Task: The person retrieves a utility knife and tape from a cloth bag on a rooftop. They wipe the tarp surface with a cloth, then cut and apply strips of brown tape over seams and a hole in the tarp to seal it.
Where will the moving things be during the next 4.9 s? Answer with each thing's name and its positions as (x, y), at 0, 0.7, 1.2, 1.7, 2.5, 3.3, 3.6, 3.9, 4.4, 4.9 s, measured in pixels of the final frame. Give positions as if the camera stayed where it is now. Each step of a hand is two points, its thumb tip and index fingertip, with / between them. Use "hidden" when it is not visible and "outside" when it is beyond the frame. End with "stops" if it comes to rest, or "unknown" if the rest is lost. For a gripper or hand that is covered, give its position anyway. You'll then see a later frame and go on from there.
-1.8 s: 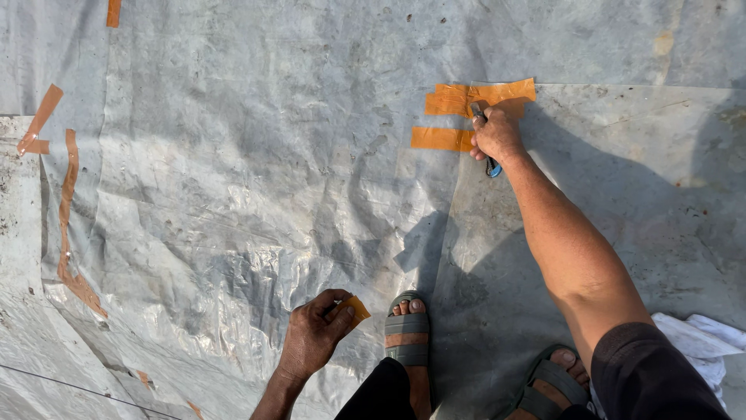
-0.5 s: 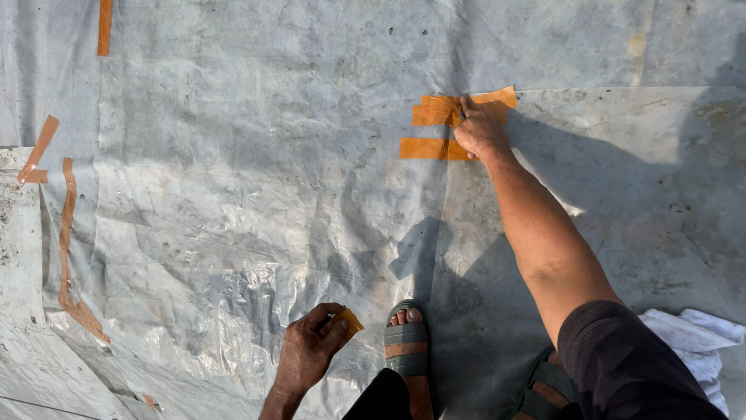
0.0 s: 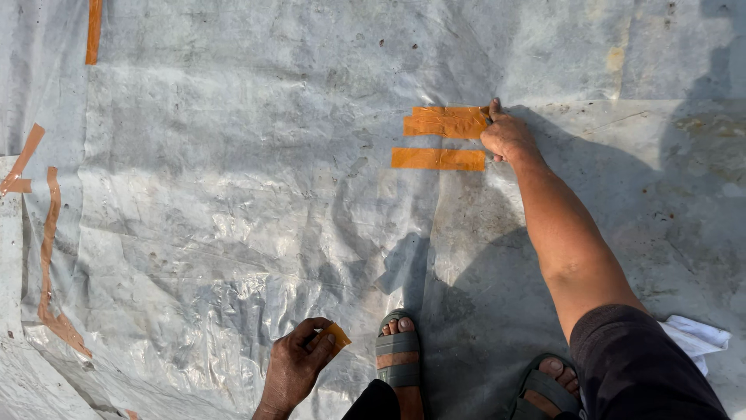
roll of brown tape: (331, 338) (333, 336) (335, 330) (365, 310) (436, 240) (607, 236) (643, 286) (651, 260) (557, 311) (478, 341)
black and blue utility knife: (494, 123) (487, 143) (473, 197) (699, 319) (665, 364) outside outside outside outside outside
stained white cloth: (692, 348) (692, 348) (692, 348) (692, 348) (692, 348) outside outside outside outside outside
left hand: (332, 336)/(330, 326) (331, 334)/(329, 324) (337, 328)/(337, 317) (366, 311)/(362, 297) (442, 243)/(442, 231) (616, 238)/(628, 225) (657, 290)/(666, 276) (661, 264)/(672, 250) (560, 316)/(565, 299) (487, 345)/(491, 326)
right hand: (501, 135)/(501, 95) (497, 156)/(495, 117) (464, 204)/(461, 182) (674, 319)/(663, 298) (664, 366)/(687, 319) outside outside outside outside outside

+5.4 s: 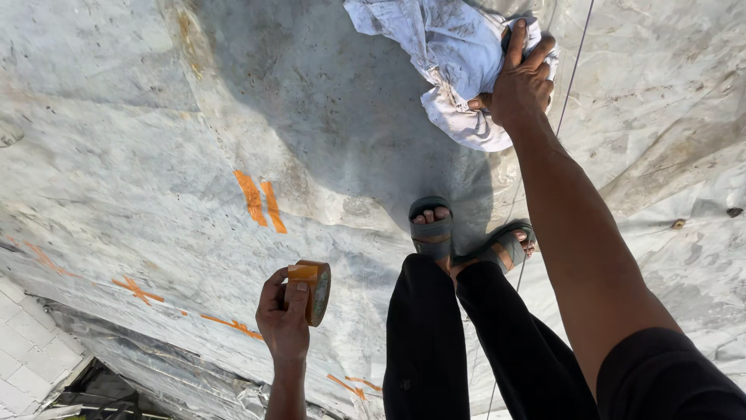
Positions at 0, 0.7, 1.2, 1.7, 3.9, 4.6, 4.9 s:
roll of brown tape: (309, 293) (389, 245) (447, 216) (534, 159) (387, 175) (396, 195) (401, 206)
black and blue utility knife: (508, 43) (507, 157) (598, 205) (674, 225) hidden hidden hidden
stained white cloth: (460, 61) (472, 90) (482, 104) stops
left hand: (304, 282)/(296, 268) (387, 227)/(378, 208) (448, 200)/(442, 179) (542, 145)/(544, 118) (389, 142)/(394, 107) unknown
right hand: (462, 106)/outside (478, 167)/(541, 118) (595, 196)/(632, 171) (671, 224)/(709, 218) unknown

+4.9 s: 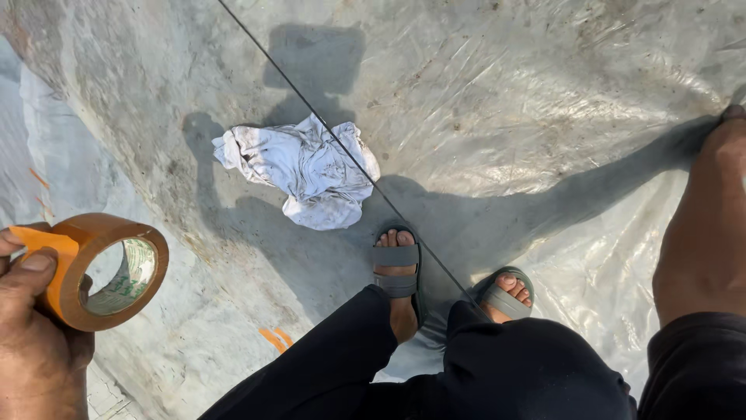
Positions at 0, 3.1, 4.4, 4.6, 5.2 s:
roll of brown tape: (107, 272) (143, 326) (133, 198) (143, 237) (454, 138)
black and blue utility knife: hidden (739, 139) outside outside outside
left hand: (52, 258)/(51, 235) (101, 317)/(96, 302) (75, 164)/(82, 143) (89, 220)/(96, 199) (469, 116)/(469, 97)
right hand: (722, 101)/outside (701, 99)/(726, 120) unknown

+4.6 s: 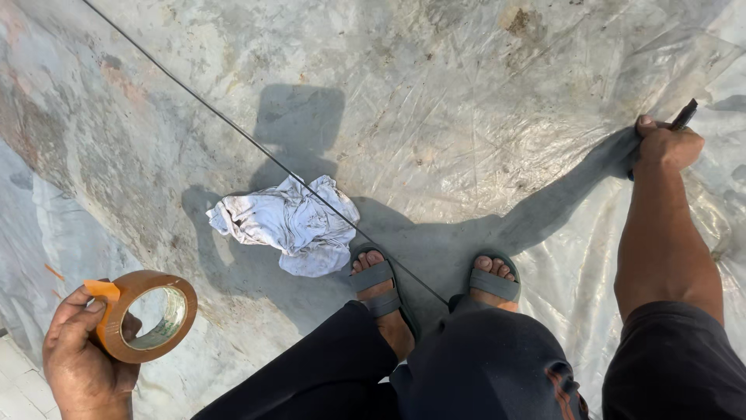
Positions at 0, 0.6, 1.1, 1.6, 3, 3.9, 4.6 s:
roll of brown tape: (147, 316) (408, 179) (511, 170) (604, 164) hidden (601, 161) (601, 161)
black and blue utility knife: (667, 135) (654, 109) (692, 84) (698, 83) (504, 181) stops
stained white cloth: (294, 224) (294, 224) (294, 224) (294, 224) (572, 29) outside (731, 225)
left hand: (97, 311)/(103, 290) (413, 160)/(412, 143) (525, 172)/(524, 153) (615, 186)/(662, 179) (528, 129)/(525, 78) (605, 185)/(650, 162) (582, 192)/(626, 172)
right hand: (632, 98)/(646, 108) (658, 102)/(681, 65) (681, 55)/(726, 40) (667, 66)/(719, 39) (516, 140)/outside outside (703, 234)/(739, 227)

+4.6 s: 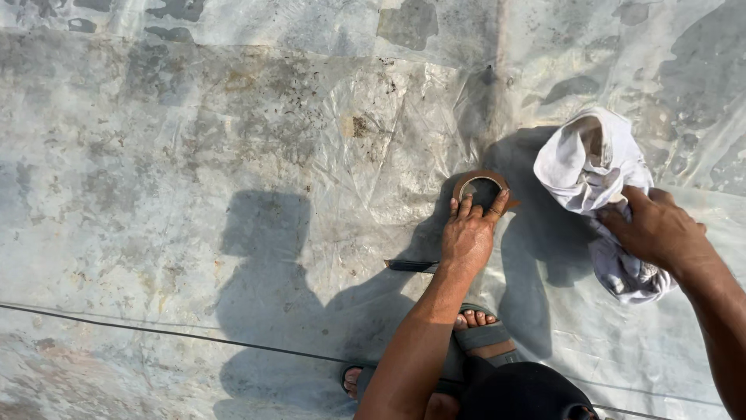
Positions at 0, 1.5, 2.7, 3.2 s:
roll of brown tape: (481, 194) (519, 204) (572, 65) (573, 76)
stained white cloth: (606, 196) (600, 266) stops
left hand: (489, 218)/(509, 187) (498, 202)/(485, 200) (501, 84)/(491, 98) (520, 109)/(469, 51)
right hand: (595, 209)/(618, 183) (513, 232)/(520, 210) (502, 87)/(542, 77) (503, 82)/(544, 81)

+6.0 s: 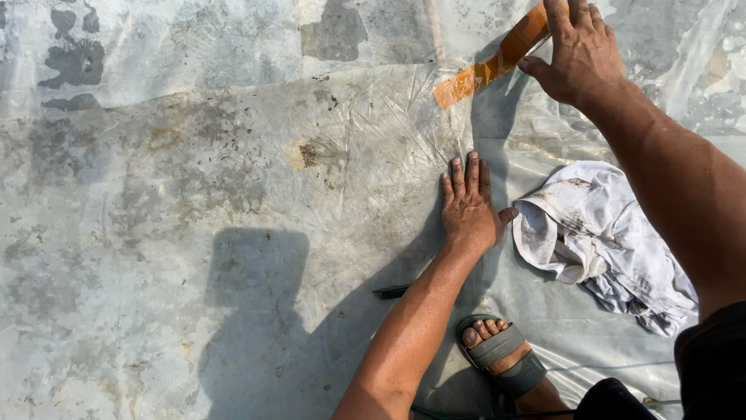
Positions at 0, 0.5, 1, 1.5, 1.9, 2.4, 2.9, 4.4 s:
roll of brown tape: (556, 16) (537, 29) (537, 29) (537, 29) (537, 29) (537, 29) (537, 29) (601, 0)
black and blue utility knife: (397, 292) (397, 292) (397, 292) (397, 292) (397, 292) (404, 285) (510, 206) (511, 75)
left hand: (523, 203)/(481, 146) (518, 229)/(490, 156) (514, 227)/(490, 151) (525, 219)/(482, 151) (406, 265)/(360, 217) (403, 283)/(404, 279) (526, 196)/(517, 164) (605, 17)/outside
right hand: (499, 63)/outside (574, 267)/(603, 213) (578, 269)/(592, 217) (576, 265)/(585, 205) (571, 270)/(579, 207) (563, 285)/(538, 230) (516, 222)/(515, 187) (527, 91)/(526, 86)

